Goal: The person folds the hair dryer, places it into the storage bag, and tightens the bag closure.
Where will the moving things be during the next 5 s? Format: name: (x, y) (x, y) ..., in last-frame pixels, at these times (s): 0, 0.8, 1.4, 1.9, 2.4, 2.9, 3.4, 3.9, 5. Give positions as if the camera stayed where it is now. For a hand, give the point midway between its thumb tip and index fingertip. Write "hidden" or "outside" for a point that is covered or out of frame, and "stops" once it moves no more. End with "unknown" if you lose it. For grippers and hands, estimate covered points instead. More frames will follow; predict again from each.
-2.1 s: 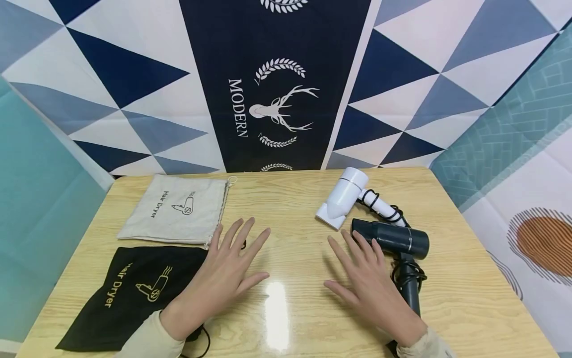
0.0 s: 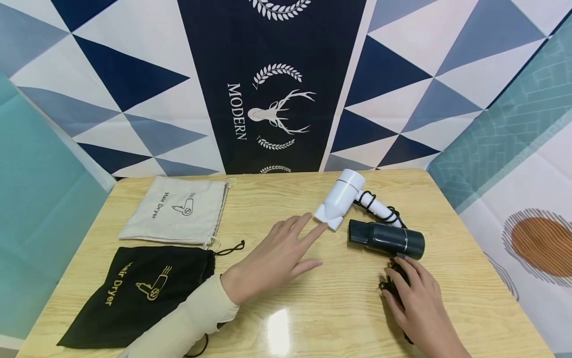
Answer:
dark teal folding hair dryer: (396, 246) (396, 246) (392, 248) (389, 253) (386, 255) (390, 255) (394, 260) (383, 260) (362, 256)
left hand: (334, 242) (356, 236) (383, 236) (395, 243) (391, 252) (394, 253) (396, 257) (386, 257) (366, 254)
right hand: (389, 279) (405, 278) (405, 284) (421, 289) (416, 303) (421, 297) (426, 296) (415, 286) (393, 285)

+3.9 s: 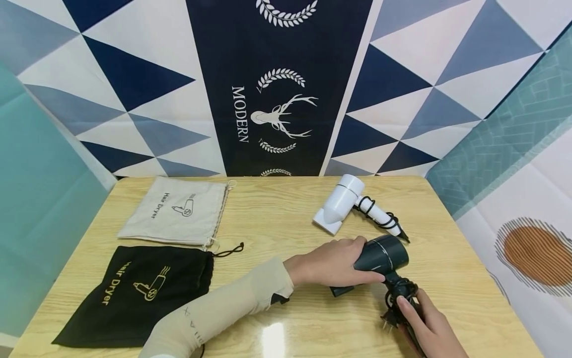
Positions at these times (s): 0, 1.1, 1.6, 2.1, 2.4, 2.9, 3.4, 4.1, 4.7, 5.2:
dark teal folding hair dryer: (381, 264) (361, 259) (353, 257) (340, 258) (332, 256) (314, 251) (300, 246) (285, 237) (269, 233) (258, 232)
left hand: (384, 260) (364, 257) (358, 256) (346, 255) (336, 254) (321, 249) (306, 243) (290, 234) (272, 229) (263, 221)
right hand: (412, 290) (391, 288) (384, 286) (372, 282) (364, 279) (349, 272) (336, 269) (322, 256) (308, 250) (300, 247)

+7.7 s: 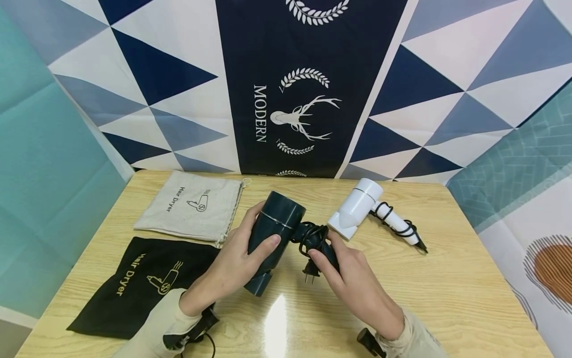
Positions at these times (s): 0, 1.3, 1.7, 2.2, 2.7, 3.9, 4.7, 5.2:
dark teal folding hair dryer: (281, 232) (284, 237) (284, 238) (286, 247) (287, 251) (287, 252) (288, 259) (291, 264)
left hand: (283, 217) (283, 221) (285, 223) (291, 232) (291, 235) (292, 238) (294, 243) (297, 248)
right hand: (323, 242) (323, 247) (321, 242) (320, 250) (319, 250) (317, 245) (316, 250) (318, 254)

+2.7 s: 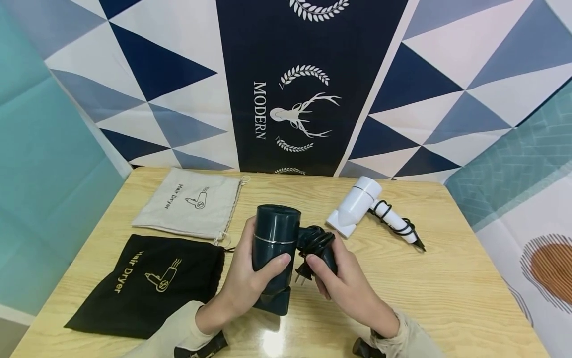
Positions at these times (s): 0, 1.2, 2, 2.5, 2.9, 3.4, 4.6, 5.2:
dark teal folding hair dryer: (286, 250) (287, 251) (287, 258) (290, 263) (288, 263) (290, 267) (273, 244) (272, 239)
left hand: (291, 234) (291, 236) (293, 241) (297, 246) (295, 250) (298, 253) (276, 224) (274, 218)
right hand: (318, 249) (316, 244) (315, 249) (318, 253) (317, 253) (320, 256) (312, 270) (307, 262)

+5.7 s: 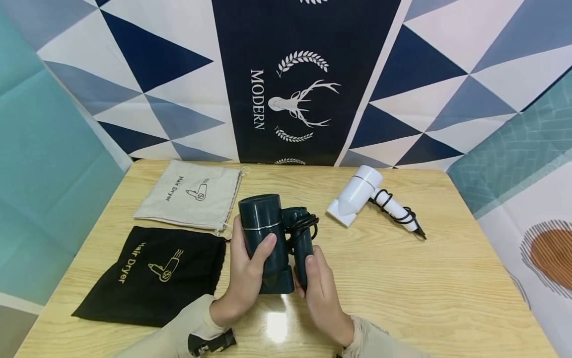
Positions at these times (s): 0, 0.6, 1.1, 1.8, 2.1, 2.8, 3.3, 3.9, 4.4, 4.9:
dark teal folding hair dryer: (275, 239) (265, 240) (266, 242) (273, 244) (269, 248) (269, 254) (265, 258) (260, 266) (242, 274) (238, 274)
left hand: (276, 221) (263, 226) (256, 241) (231, 253) (226, 260) (220, 266) (211, 249) stops
right hand: (311, 257) (303, 249) (306, 246) (310, 248) (307, 250) (304, 254) (301, 257) (295, 263) (273, 269) (266, 270)

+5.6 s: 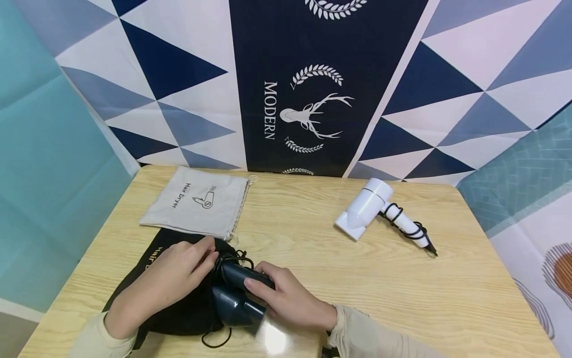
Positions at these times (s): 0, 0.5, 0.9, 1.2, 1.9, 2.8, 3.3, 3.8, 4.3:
black drawstring storage bag: (165, 282) (169, 279) (172, 279) (174, 278) (180, 267) (199, 292) (202, 297) (202, 297) (207, 296)
left hand: (223, 257) (231, 259) (234, 265) (234, 267) (231, 274) (249, 289) (260, 298) (268, 298) (267, 302)
right hand: (257, 285) (254, 282) (246, 280) (242, 279) (240, 279) (237, 292) (243, 292) (255, 286) (265, 279)

